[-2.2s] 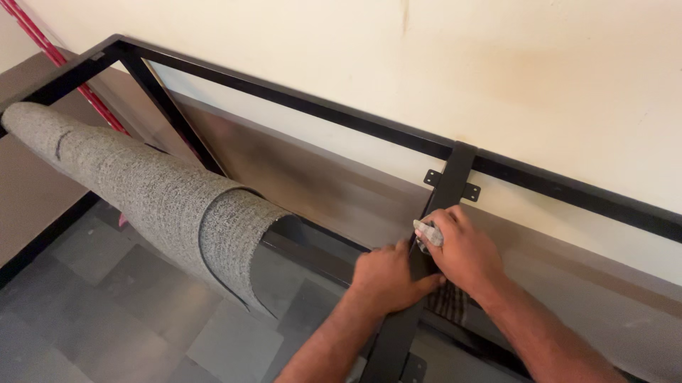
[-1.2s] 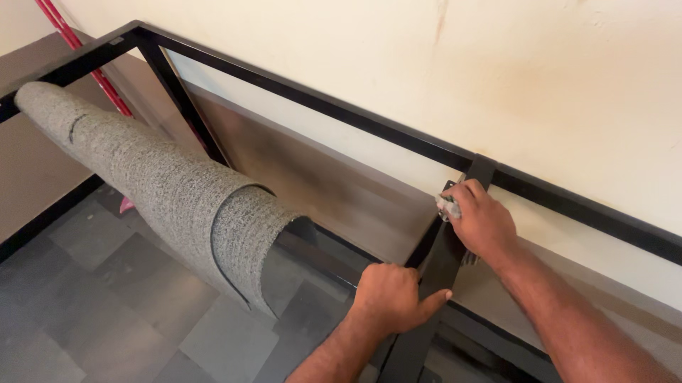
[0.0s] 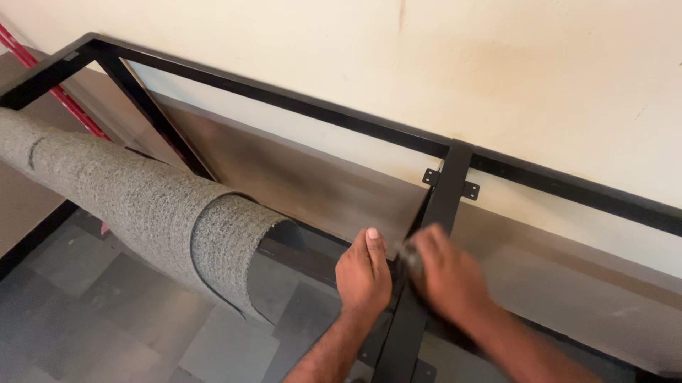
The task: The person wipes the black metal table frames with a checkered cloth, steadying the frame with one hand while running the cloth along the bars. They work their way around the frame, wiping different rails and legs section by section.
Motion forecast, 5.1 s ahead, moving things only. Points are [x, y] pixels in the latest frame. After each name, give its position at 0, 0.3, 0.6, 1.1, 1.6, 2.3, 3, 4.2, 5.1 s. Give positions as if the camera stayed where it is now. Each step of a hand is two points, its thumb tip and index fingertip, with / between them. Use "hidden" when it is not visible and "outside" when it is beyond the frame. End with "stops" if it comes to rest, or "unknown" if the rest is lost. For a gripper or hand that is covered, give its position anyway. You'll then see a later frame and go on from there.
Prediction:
checkered cloth: [409, 261] [427, 204] [414, 308] [417, 297] [402, 344] [303, 269] [366, 300] [458, 347] outside
left hand: [372, 230]/[382, 248] [371, 231]/[383, 248] [356, 225]/[374, 242] [368, 336]/[347, 319] [352, 326]/[351, 339] [353, 332]/[350, 340] [350, 326]/[348, 338] [424, 337]/[411, 295] outside/[497, 365]
right hand: [412, 263]/[415, 243] [419, 206]/[432, 190] [405, 285]/[405, 278] [407, 294]/[409, 270] [406, 362]/[395, 339] [294, 273]/[295, 250] [377, 314]/[364, 294] [476, 361]/[473, 325] outside

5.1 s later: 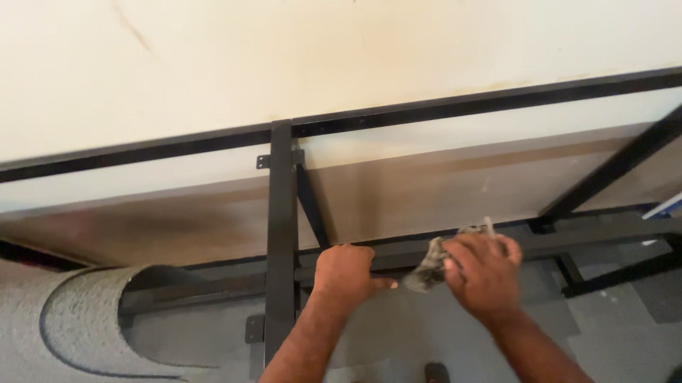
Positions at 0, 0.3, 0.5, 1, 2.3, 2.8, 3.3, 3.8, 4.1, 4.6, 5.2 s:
checkered cloth: [442, 259] [525, 240] [511, 251] [594, 243] outside outside outside outside outside outside outside
left hand: [395, 288]/[366, 272] [403, 280]/[371, 269] [445, 275]/[435, 255] [491, 272]/[463, 257] [639, 244]/[641, 219] outside outside outside outside outside outside
right hand: [453, 260]/[453, 245] [522, 240]/[548, 225] [492, 244]/[548, 254] [576, 225]/[649, 246] [671, 216]/outside outside outside outside outside outside outside

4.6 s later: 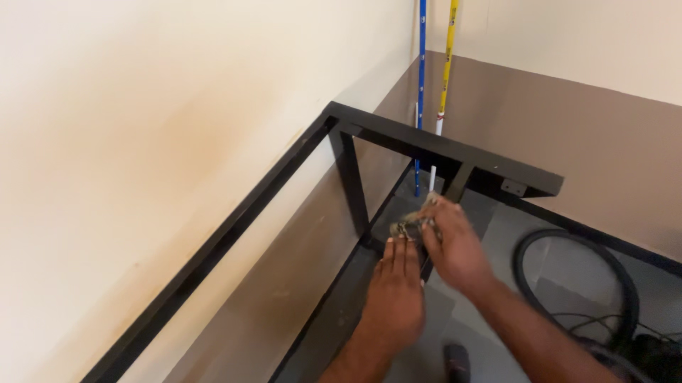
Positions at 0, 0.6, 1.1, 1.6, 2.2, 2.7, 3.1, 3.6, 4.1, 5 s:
checkered cloth: [418, 221] [440, 161] [395, 150] [484, 173] [443, 161] [421, 154] [404, 162] [362, 137] [477, 181] [345, 136]
left hand: [419, 283]/[406, 241] [458, 209]/[435, 181] [458, 206]/[435, 183] [460, 206]/[444, 175] [457, 203]/[446, 176] [457, 196]/[419, 202] [457, 197]/[418, 213] [457, 199]/[418, 216] [456, 200]/[417, 216] [447, 200]/[410, 223]
right hand: [427, 228]/[421, 220] [449, 163]/[449, 139] [406, 139]/[402, 120] [513, 172]/[502, 155] [457, 150]/[437, 130] [438, 164]/[420, 157] [412, 151]/[396, 151] [376, 124]/[361, 118] [487, 179]/[481, 172] [343, 124]/[345, 116]

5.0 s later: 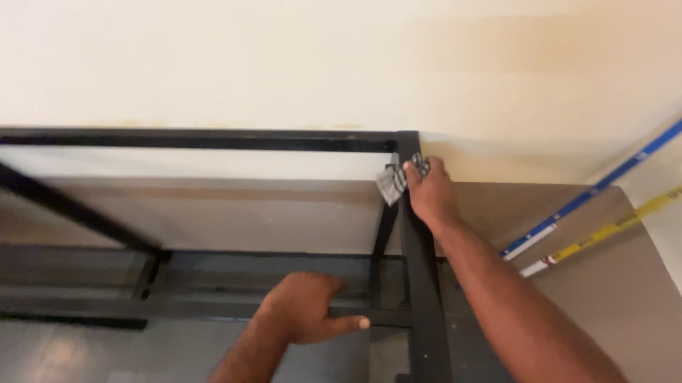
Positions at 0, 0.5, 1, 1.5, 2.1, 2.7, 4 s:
checkered cloth: [401, 178] [395, 185] [381, 143] [372, 150] [387, 287] [410, 273] [378, 312]
left hand: [363, 325]/[334, 296] [349, 286]/[318, 272] [344, 283]/[311, 276] [341, 283]/[310, 276] [323, 276]/[311, 274] [385, 330]/[342, 300] [383, 334]/[364, 326]
right hand: [407, 167]/[426, 162] [405, 185]/[412, 175] [377, 129]/[387, 119] [370, 148]/[369, 132] [391, 300]/[388, 286] [420, 261]/[404, 260] [365, 328]/[338, 294]

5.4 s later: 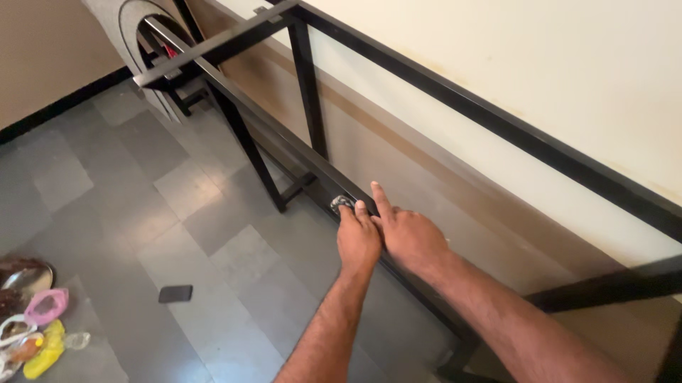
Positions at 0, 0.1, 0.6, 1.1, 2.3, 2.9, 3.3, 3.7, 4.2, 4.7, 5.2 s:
checkered cloth: [345, 206] [337, 200] [335, 200] [303, 148] [267, 132] [227, 96] [226, 89] [186, 58] [180, 51] [194, 55] [227, 35]
left hand: [361, 202]/[352, 207] [353, 196]/[344, 202] [311, 174]/[319, 172] [298, 115]/[284, 89] [281, 133]/[262, 140] [240, 94]/[227, 108] [216, 75]/[213, 90] [144, 59]/[140, 52] [154, 67]/[159, 73] [171, 63]/[169, 47] [185, 68]/[185, 47]
right hand: [374, 222]/[379, 184] [363, 213]/[371, 178] [373, 198]/[388, 183] [340, 141]/[339, 148] [283, 154]/[280, 121] [240, 117]/[246, 92] [232, 87]/[239, 82] [194, 64]/[183, 49] [176, 54]/[181, 46] [191, 58]/[199, 46] [210, 50]/[216, 38]

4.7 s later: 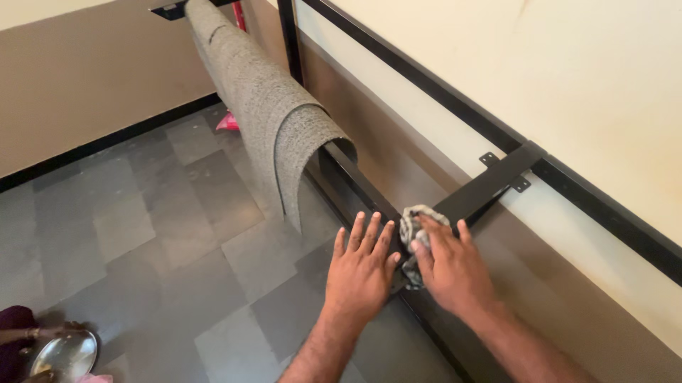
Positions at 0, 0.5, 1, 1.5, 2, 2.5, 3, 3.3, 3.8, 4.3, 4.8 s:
checkered cloth: [420, 235] [468, 209] [494, 167] [503, 150] [474, 215] [499, 155] [500, 163] [415, 221] [357, 184] [345, 172] [392, 235]
left hand: [396, 255]/[389, 223] [409, 259]/[410, 224] [425, 255]/[419, 211] [429, 251]/[417, 208] [441, 236]/[414, 208] [438, 235]/[410, 209] [416, 218]/[402, 199] [382, 214]/[375, 197] [375, 244]/[353, 228] [366, 236]/[356, 244] [315, 232]/[334, 235]
right hand: [419, 245]/[424, 219] [437, 225]/[442, 202] [476, 179]/[498, 158] [480, 158]/[514, 140] [504, 196]/[497, 178] [506, 163]/[499, 156] [495, 179]/[496, 178] [419, 257]/[410, 231] [355, 195]/[348, 168] [350, 180]/[340, 161] [366, 284]/[352, 256]

